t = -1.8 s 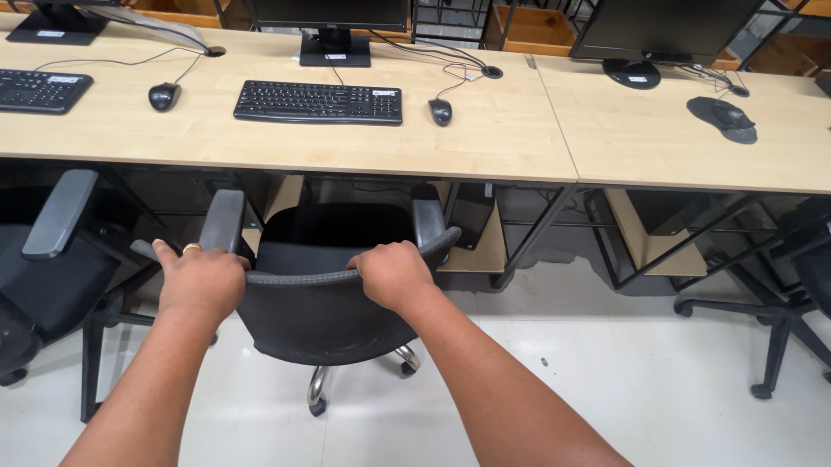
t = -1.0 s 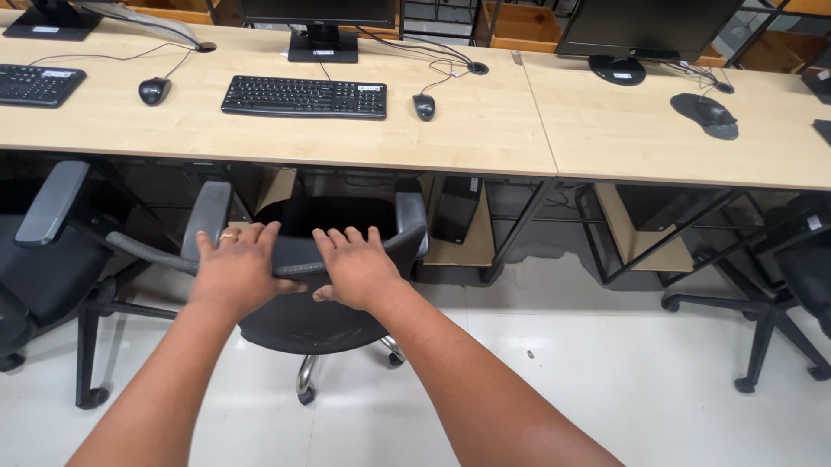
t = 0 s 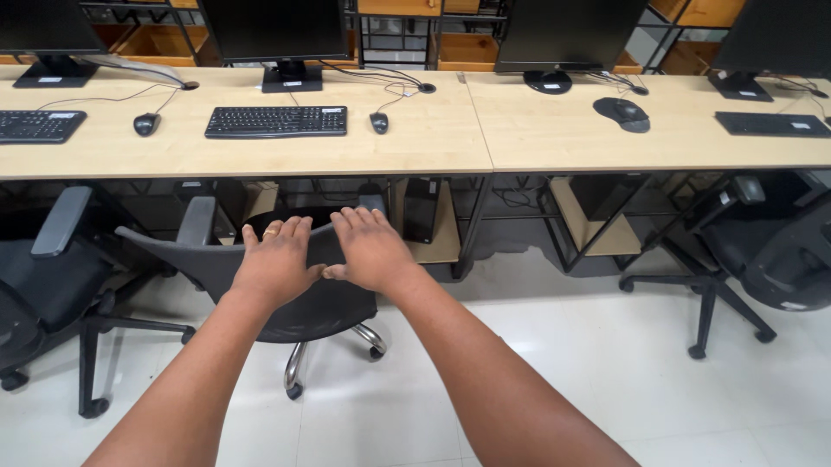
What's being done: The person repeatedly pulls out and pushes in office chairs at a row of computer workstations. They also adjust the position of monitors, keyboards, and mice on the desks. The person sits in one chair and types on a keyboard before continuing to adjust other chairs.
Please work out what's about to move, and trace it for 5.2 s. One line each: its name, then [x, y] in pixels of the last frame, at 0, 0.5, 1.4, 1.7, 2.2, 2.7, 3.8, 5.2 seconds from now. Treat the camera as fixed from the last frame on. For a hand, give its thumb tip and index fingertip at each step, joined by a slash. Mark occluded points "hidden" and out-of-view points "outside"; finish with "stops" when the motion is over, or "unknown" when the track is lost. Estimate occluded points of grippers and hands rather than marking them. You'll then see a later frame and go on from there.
black mesh-back office chair: [760, 246] [760, 246] [760, 246] [760, 246] [760, 246] [760, 246] [760, 246] [726, 262]
left hand: [320, 272]/[305, 218] [377, 281]/[373, 223] [534, 283]/[538, 230] [605, 292]/[610, 238] [676, 294]/[685, 246] [708, 285]/[720, 242] outside outside
right hand: [328, 277]/[339, 212] [387, 294]/[403, 231] [557, 295]/[586, 238] [632, 299]/[661, 244] [696, 298]/[731, 252] [745, 299]/[786, 261] outside outside

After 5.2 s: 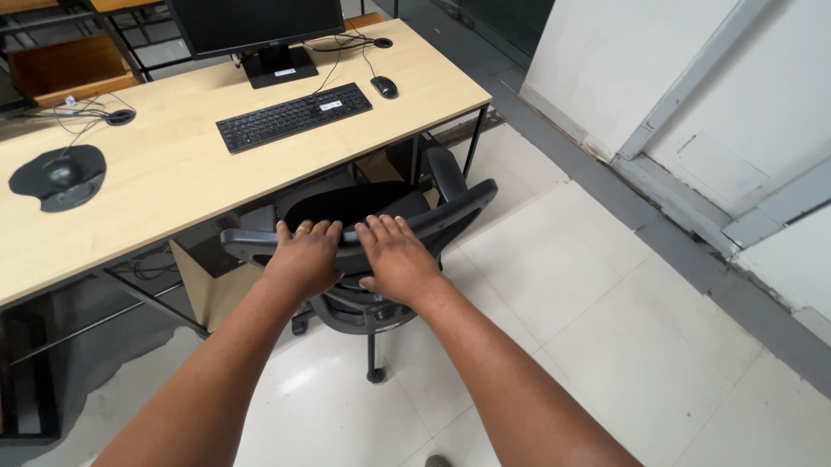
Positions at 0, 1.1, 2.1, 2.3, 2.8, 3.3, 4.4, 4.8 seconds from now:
black mesh-back office chair: [370, 259] [371, 305] [330, 439] [306, 466] outside outside outside outside
left hand: [335, 274]/[335, 221] [310, 339]/[310, 343] outside outside outside outside outside outside
right hand: [363, 284]/[361, 222] [368, 345]/[359, 331] outside outside outside outside outside outside

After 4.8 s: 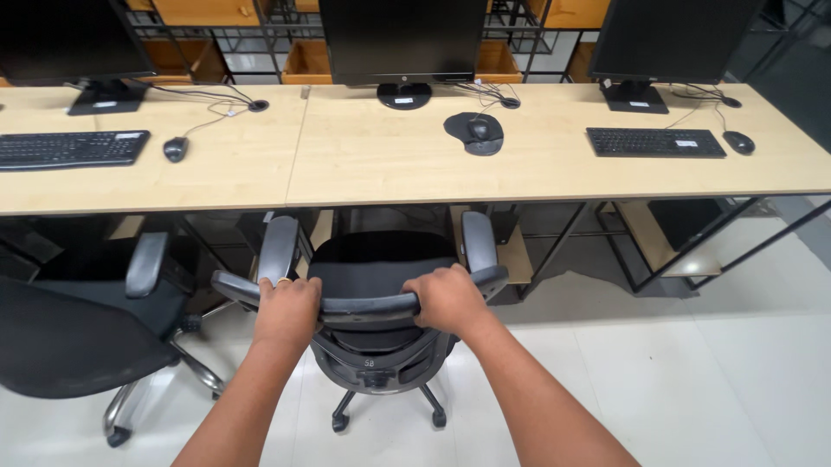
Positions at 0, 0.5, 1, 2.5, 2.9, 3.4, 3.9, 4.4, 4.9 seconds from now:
black mesh-back office chair: [377, 311] [382, 297] [381, 293] [388, 289] stops
left hand: [311, 312]/[310, 297] [342, 303]/[341, 282] [347, 312]/[343, 271] [432, 269]/[408, 234] [444, 260]/[419, 227] [390, 228]/[370, 198] [352, 202]/[335, 175] [328, 175]/[313, 148] [273, 166]/[263, 142]
right hand: [425, 318]/[410, 295] [448, 286]/[439, 262] [437, 300]/[440, 254] [461, 288]/[466, 227] [470, 272]/[470, 214] [408, 235]/[413, 190] [360, 209]/[365, 166] [337, 177]/[342, 140] [282, 171]/[291, 136]

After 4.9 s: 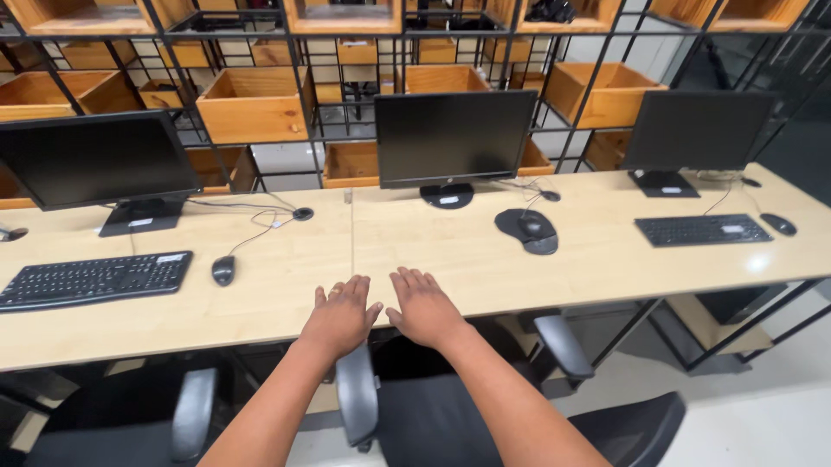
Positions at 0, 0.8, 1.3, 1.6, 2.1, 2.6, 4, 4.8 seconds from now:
left hand: [378, 307]/[362, 279] [366, 289]/[357, 263] [372, 278]/[367, 251] [373, 276]/[372, 248] [379, 275]/[376, 251] [378, 232]/[372, 224] [366, 199]/[371, 203] [306, 222]/[304, 222]
right hand: [389, 312]/[396, 274] [370, 301]/[381, 267] [383, 284]/[400, 255] [386, 290]/[400, 261] [383, 289]/[393, 259] [390, 283]/[401, 254] [382, 272]/[404, 238] [376, 290]/[393, 265]

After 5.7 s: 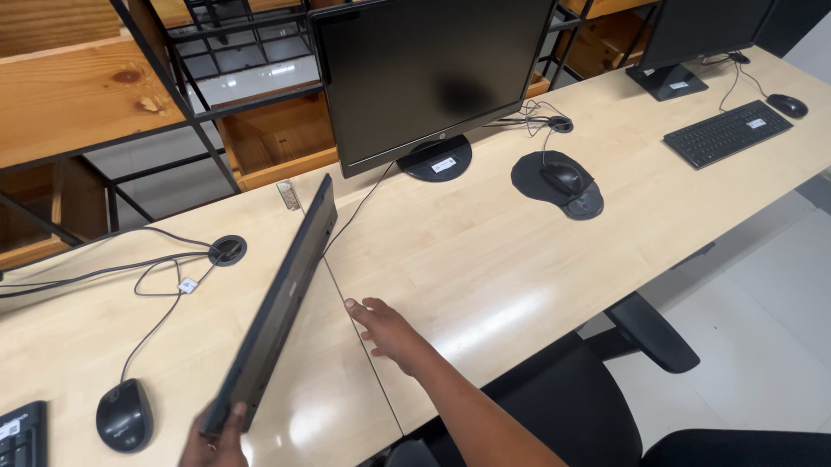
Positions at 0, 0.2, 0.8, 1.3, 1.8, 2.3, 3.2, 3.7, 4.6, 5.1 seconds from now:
black keyboard with white label: [277, 309] [308, 325] [334, 346] [406, 314] [464, 295] [467, 273] [456, 261] [458, 261] [467, 279] [468, 277]
left hand: [241, 406]/[223, 401] [263, 437]/[254, 416] [320, 464]/[324, 443] [352, 431]/[371, 396] [380, 369]/[408, 338] [393, 352]/[415, 311] [401, 337]/[389, 298] [430, 320]/[431, 246] [427, 342]/[443, 263] [442, 374]/[428, 286]
right hand: [346, 303]/[367, 304] [346, 312]/[357, 319] [367, 352]/[357, 364] [424, 336]/[410, 334] [467, 318]/[456, 314] [471, 295]/[467, 312] [491, 288]/[528, 247] [488, 296]/[528, 240] [491, 316]/[533, 264] [470, 348]/[475, 282]

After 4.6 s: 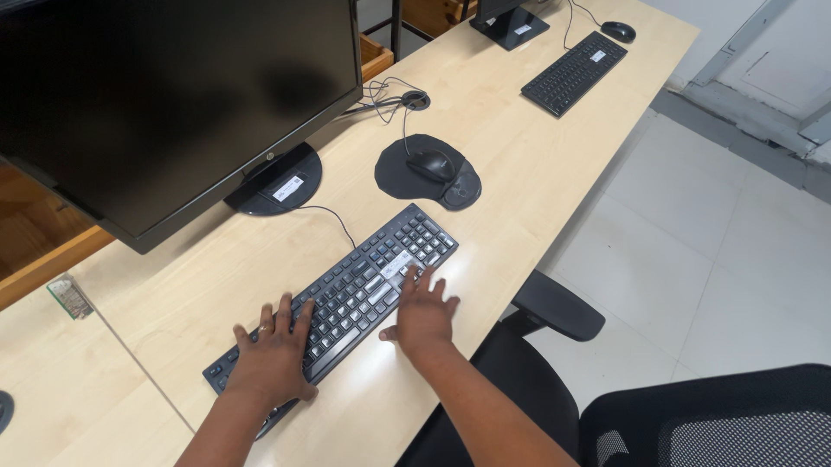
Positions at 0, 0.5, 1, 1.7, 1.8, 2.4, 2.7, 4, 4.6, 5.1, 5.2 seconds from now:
black monitor with round base: [175, 101] [175, 101] [175, 101] [175, 101] [175, 101] [124, 103] [121, 107] [171, 108] stops
left hand: [309, 406]/[308, 301] [337, 436]/[296, 336] [343, 426]/[286, 347] [184, 270]/[129, 271] [169, 264]/[115, 259] [152, 259]/[150, 248] [139, 268]/[138, 255] [338, 382]/[276, 319] [342, 386]/[290, 316] [339, 409]/[301, 341] [343, 414]/[302, 342]
right hand: [381, 340]/[412, 266] [365, 387]/[353, 309] [369, 379]/[358, 305] [296, 278]/[315, 232] [289, 279]/[311, 228] [276, 277]/[312, 210] [281, 276]/[304, 217] [369, 311]/[394, 266] [377, 323]/[391, 269] [396, 329]/[411, 267] [401, 337]/[418, 270]

